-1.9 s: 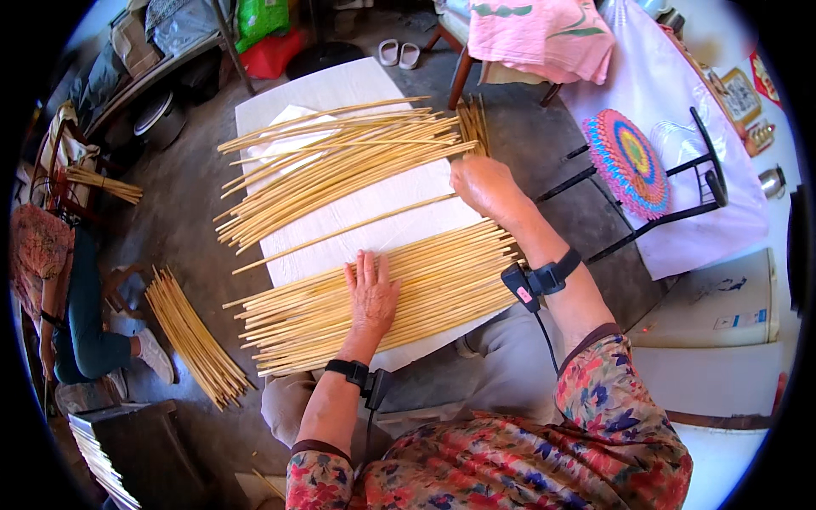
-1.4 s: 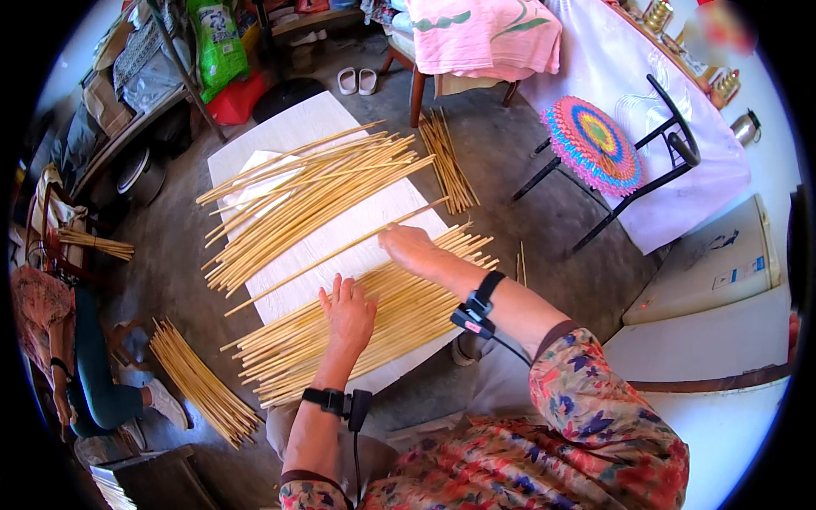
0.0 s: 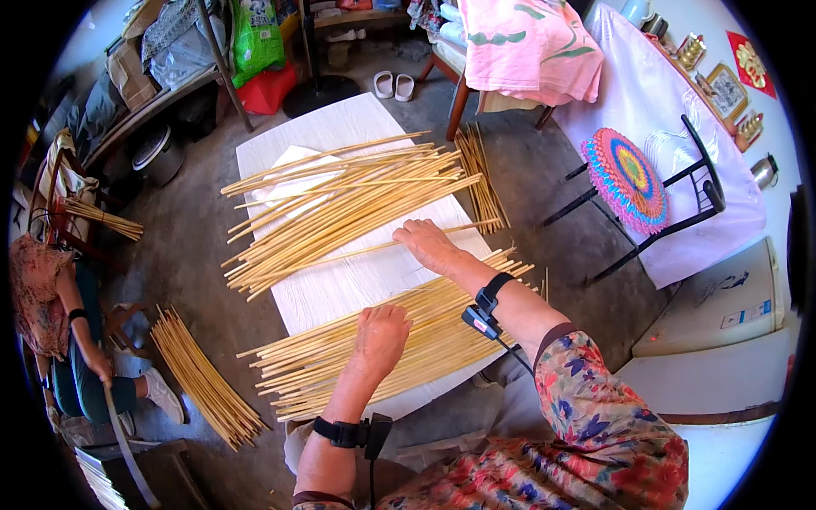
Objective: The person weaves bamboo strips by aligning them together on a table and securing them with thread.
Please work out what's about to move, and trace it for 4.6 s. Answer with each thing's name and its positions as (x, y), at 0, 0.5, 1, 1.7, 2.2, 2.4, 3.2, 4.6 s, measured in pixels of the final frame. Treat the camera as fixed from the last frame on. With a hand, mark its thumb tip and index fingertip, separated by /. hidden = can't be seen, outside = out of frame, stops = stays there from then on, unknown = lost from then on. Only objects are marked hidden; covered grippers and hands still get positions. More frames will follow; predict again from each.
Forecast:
single bamboo strip: (372, 249) (361, 231) (362, 237) (362, 237) (362, 237) (362, 237) (370, 242) (376, 242)
left hand: (408, 324)/(403, 316) (403, 323)/(399, 315) (400, 328)/(392, 321) (403, 331)/(397, 324) (404, 332)/(398, 325) (400, 332)/(398, 330) (405, 334)/(398, 328) (339, 302)/(358, 290)
right hand: (408, 245)/(404, 243) (402, 208)/(400, 205) (369, 169)/(364, 168) (367, 190)/(364, 192) (364, 178)/(362, 177) (371, 190)/(370, 191) (382, 237)/(383, 237) (382, 313)/(384, 291)

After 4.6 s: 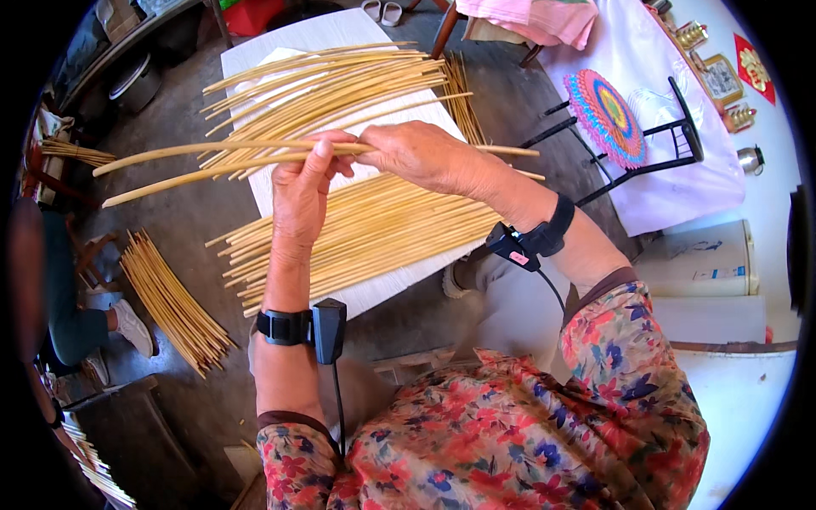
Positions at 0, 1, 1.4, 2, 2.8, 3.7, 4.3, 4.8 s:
pair of bamboo strips: (325, 150) (313, 142) (317, 138) (317, 135) stops
left hand: (322, 143)/(342, 135) (322, 132)/(338, 129) (329, 128)/(344, 126) (334, 126)/(349, 125) stops
right hand: (363, 164)/(365, 150) (425, 272)/(409, 261) (422, 267)/(405, 255) (420, 262)/(399, 247) (413, 253)/(394, 241) (407, 244)/(393, 231) (403, 239)/(390, 224) (402, 233)/(388, 218)

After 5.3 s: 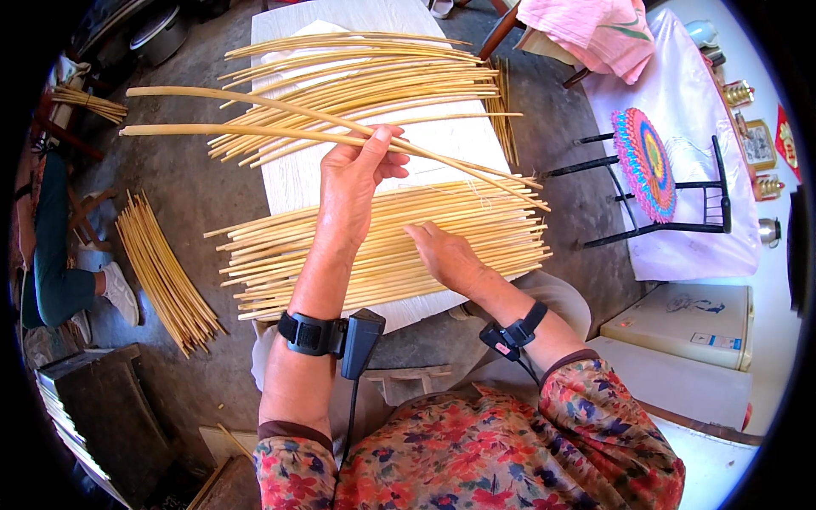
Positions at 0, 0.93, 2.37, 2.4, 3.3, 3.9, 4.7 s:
pair of bamboo strips: (351, 133) hidden (367, 161) (365, 160) (420, 167) (452, 181) (366, 167)
right hand: (421, 247)/(412, 226) (418, 232)/(406, 211) (436, 184)/(433, 168) (437, 184)/(434, 167) (404, 189)/(394, 168) (378, 201)/(373, 180) (645, 27)/(647, 21)

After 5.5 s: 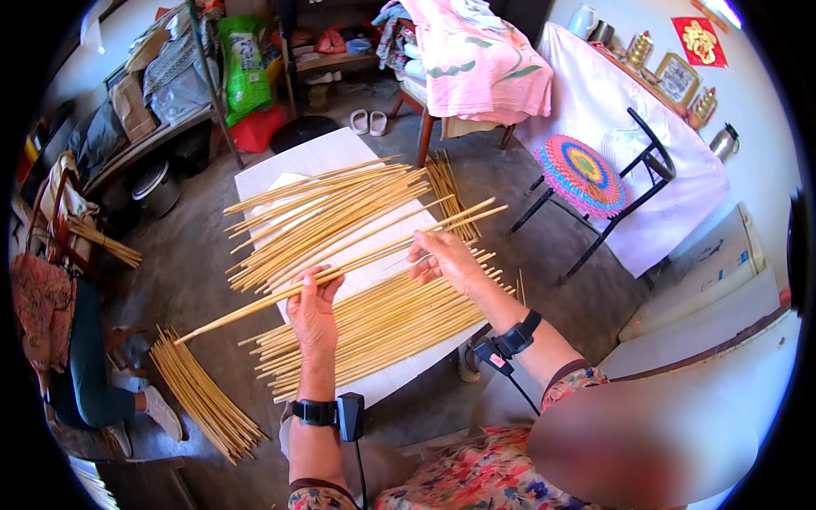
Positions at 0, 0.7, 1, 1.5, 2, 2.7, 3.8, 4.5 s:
pair of bamboo strips: (342, 269) (371, 261) (376, 261) (349, 272) (346, 274) (360, 269) (362, 275) (362, 278)
left hand: (304, 277)/(314, 268) (300, 284)/(308, 274) (300, 282)/(309, 274) (306, 280)/(319, 271) (282, 281)/(296, 266) (272, 284)/(285, 282) (322, 282)/(328, 280) (330, 280)/(337, 278)
right hand: (419, 233)/(412, 248) (440, 229)/(426, 229) (457, 226)/(444, 230) (463, 232)/(451, 234) (471, 229)/(463, 232) (471, 227)/(463, 232) (443, 249)/(438, 261) (387, 277)/(378, 266)

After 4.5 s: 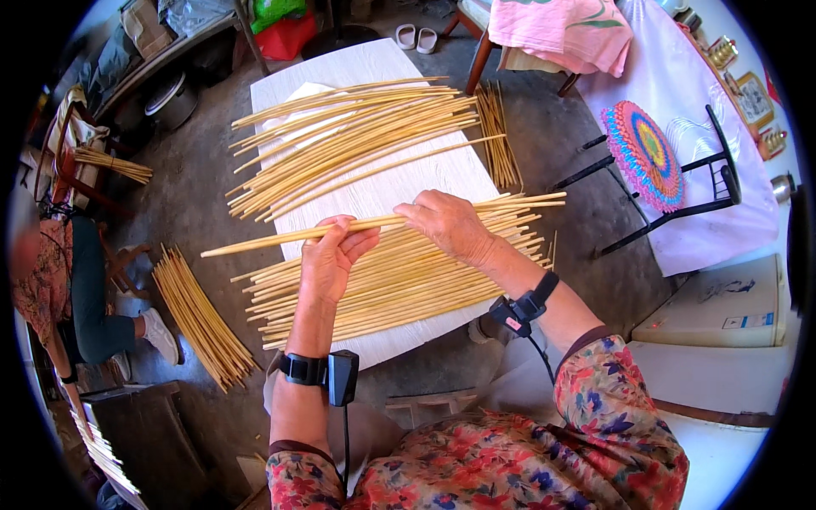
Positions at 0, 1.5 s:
left hand: (342, 221)/(351, 219) (408, 263)/(406, 259)
right hand: (413, 225)/(405, 210) (391, 233)/(384, 223)

